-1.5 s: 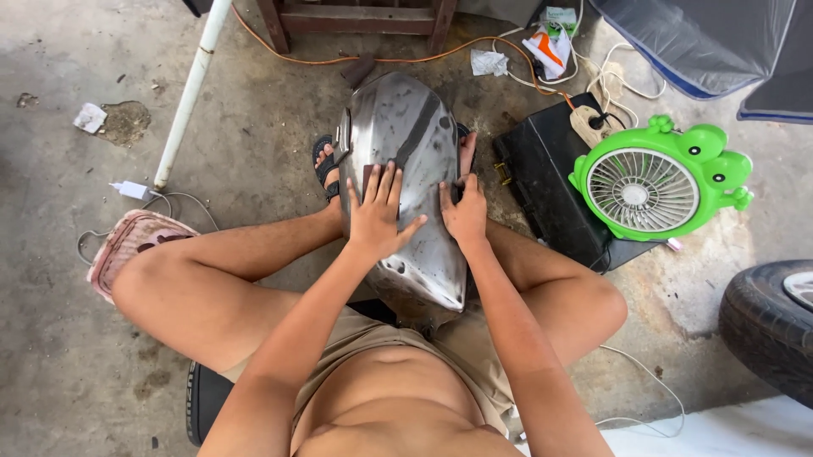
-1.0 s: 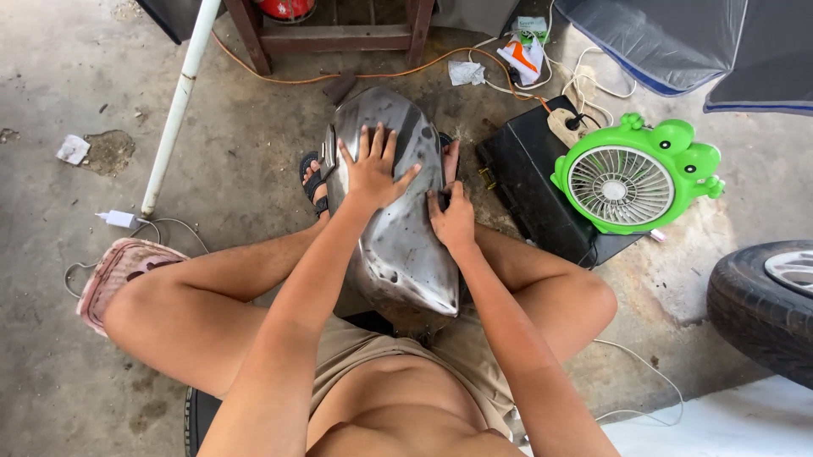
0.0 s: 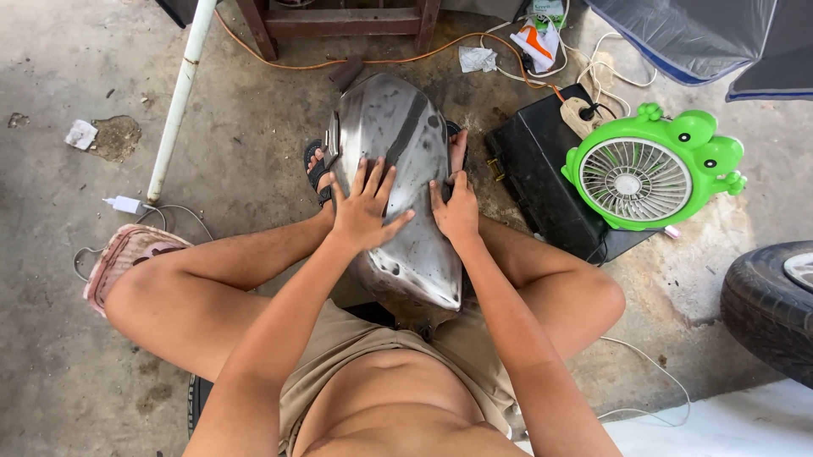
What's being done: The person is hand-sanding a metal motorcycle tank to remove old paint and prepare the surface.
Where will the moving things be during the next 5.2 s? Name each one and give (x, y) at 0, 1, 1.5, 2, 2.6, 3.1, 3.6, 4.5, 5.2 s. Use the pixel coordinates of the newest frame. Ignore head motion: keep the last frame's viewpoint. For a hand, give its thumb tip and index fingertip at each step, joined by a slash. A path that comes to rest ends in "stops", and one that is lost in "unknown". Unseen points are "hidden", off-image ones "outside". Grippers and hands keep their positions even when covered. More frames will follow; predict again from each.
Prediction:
dark reddish-brown sandpaper piece: (368, 183) (375, 148) (381, 137) (361, 184) (366, 180) (369, 176) (380, 170) (385, 157) (382, 154)
left hand: (413, 214)/(393, 169) (421, 183)/(396, 136) (425, 168)/(405, 124) (407, 218)/(382, 166) (415, 212)/(388, 164) (428, 217)/(384, 165) (433, 196)/(396, 152) (435, 182)/(404, 142) (427, 178)/(397, 138)

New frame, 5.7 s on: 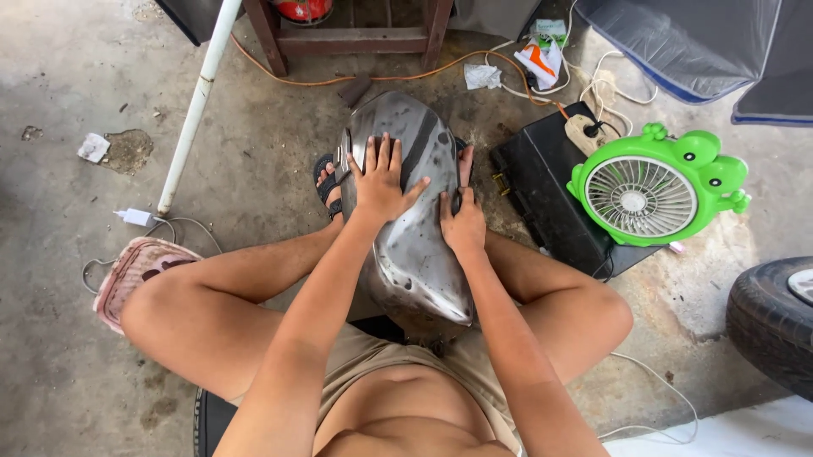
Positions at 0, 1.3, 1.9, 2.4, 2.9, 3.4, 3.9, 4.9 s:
dark reddish-brown sandpaper piece: (381, 161) (381, 190) (378, 197) (378, 190) (376, 190) (377, 186) (379, 172) (380, 195)
left hand: (427, 182)/(397, 143) (428, 219)/(398, 173) (424, 223)/(396, 182) (423, 215)/(395, 176) (422, 212)/(393, 173) (421, 208)/(393, 171) (424, 197)/(395, 157) (423, 226)/(400, 181)

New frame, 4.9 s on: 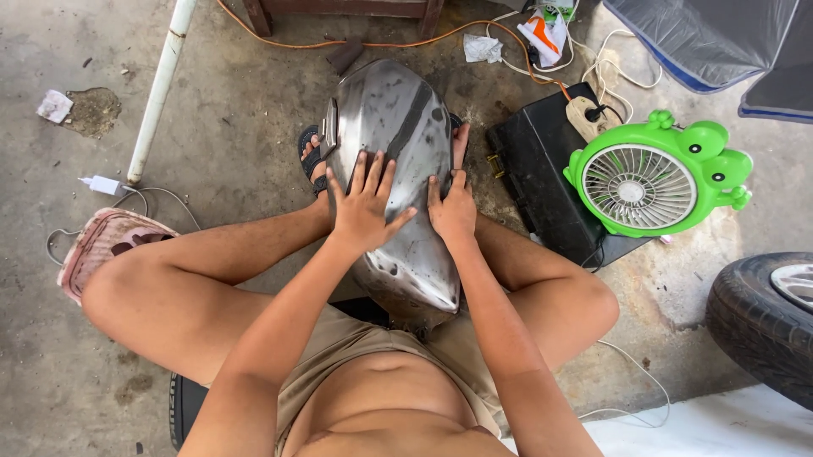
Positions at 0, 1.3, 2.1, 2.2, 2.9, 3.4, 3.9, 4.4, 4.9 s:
dark reddish-brown sandpaper piece: (370, 178) (367, 197) (372, 175) (372, 153) (368, 168) (375, 162) (373, 159) (375, 159) (372, 165)
left hand: (414, 212)/(391, 163) (413, 227)/(393, 181) (417, 204)/(395, 159) (416, 177)/(392, 135) (418, 200)/(387, 158) (425, 195)/(389, 150) (423, 193)/(390, 148) (426, 193)/(394, 146) (418, 200)/(393, 154)

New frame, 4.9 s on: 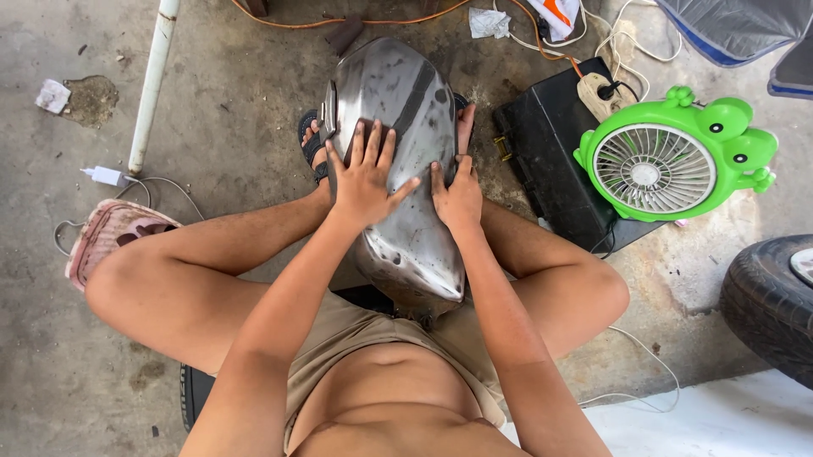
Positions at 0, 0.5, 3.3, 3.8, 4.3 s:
dark reddish-brown sandpaper piece: (370, 146) (368, 157) (400, 137) (410, 143) (390, 199)
left hand: (418, 182)/(391, 134) (417, 193)/(390, 143) outside (362, 173)/(358, 150) (417, 224)/(409, 190)
right hand: (437, 163)/(458, 161) (436, 161)/(456, 159) (373, 164)/(388, 130) (387, 171)/(393, 128) (443, 186)/(439, 190)

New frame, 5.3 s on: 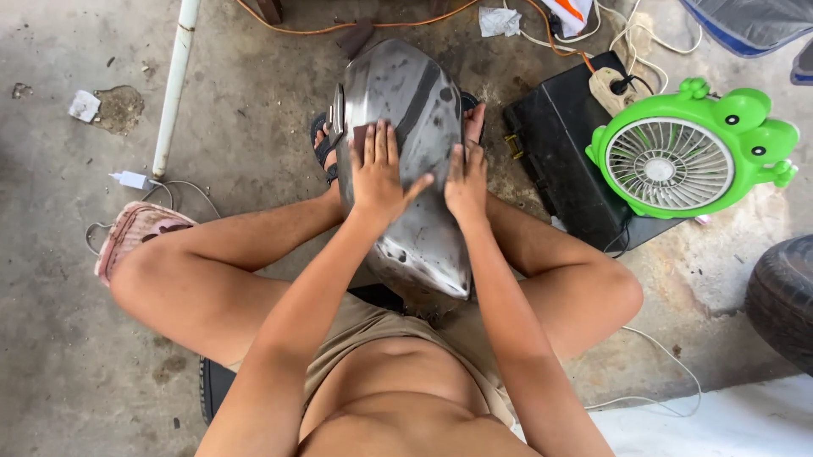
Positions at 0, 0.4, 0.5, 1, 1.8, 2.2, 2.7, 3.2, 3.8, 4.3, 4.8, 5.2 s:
dark reddish-brown sandpaper piece: (370, 147) (368, 132) (367, 141) (359, 118) (360, 167) (359, 115) (357, 112) (363, 127) (364, 127) (369, 121) (363, 117) (360, 143)
left hand: (434, 179)/(389, 131) (431, 169)/(389, 119) (432, 180)/(388, 127) (419, 149)/(378, 101) (422, 207)/(381, 155) (421, 142)/(375, 94) (411, 142)/(371, 92) (417, 162)/(379, 110) (423, 168)/(384, 116) (425, 163)/(388, 111) (418, 156)/(383, 105) (415, 186)/(379, 133)
right hand: (452, 141)/(455, 131) (435, 138)/(463, 132) (433, 139)/(462, 132) (438, 138)/(463, 132) (438, 137)/(461, 135) (434, 145)/(456, 135) (439, 142)/(461, 129) (437, 141)/(462, 131) (437, 140)/(460, 135) (434, 133)/(456, 126) (436, 142)/(456, 134) (436, 148)/(455, 134)

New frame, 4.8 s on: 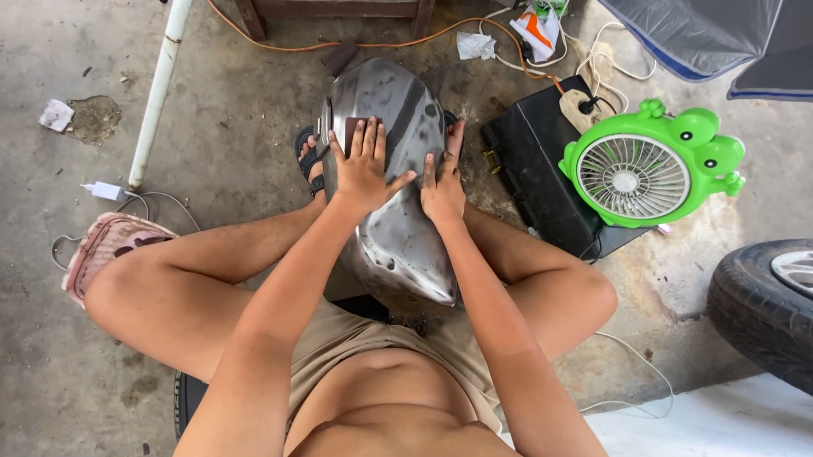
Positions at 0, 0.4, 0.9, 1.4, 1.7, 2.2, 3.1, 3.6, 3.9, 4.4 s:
dark reddish-brown sandpaper piece: (361, 140) (358, 164) (357, 168) (359, 165) (363, 147) (364, 144) (365, 162) (362, 168) (370, 135) (366, 134)
left hand: (414, 176)/(379, 129) (412, 204)/(376, 154) (411, 209)/(376, 158) (415, 202)/(379, 154) (418, 181)/(382, 137) (418, 179)/(381, 133) (415, 199)/(382, 150) (415, 205)/(381, 157) (424, 171)/(386, 121) (423, 172)/(384, 122)
right hand: (429, 163)/(446, 156) (427, 169)/(445, 156) (429, 161)/(447, 155) (430, 159)/(448, 152) (432, 160)/(451, 153) (429, 159)/(451, 152) (425, 153)/(454, 149) (427, 152)/(453, 151) (426, 143)/(453, 139) (429, 156)/(455, 148)

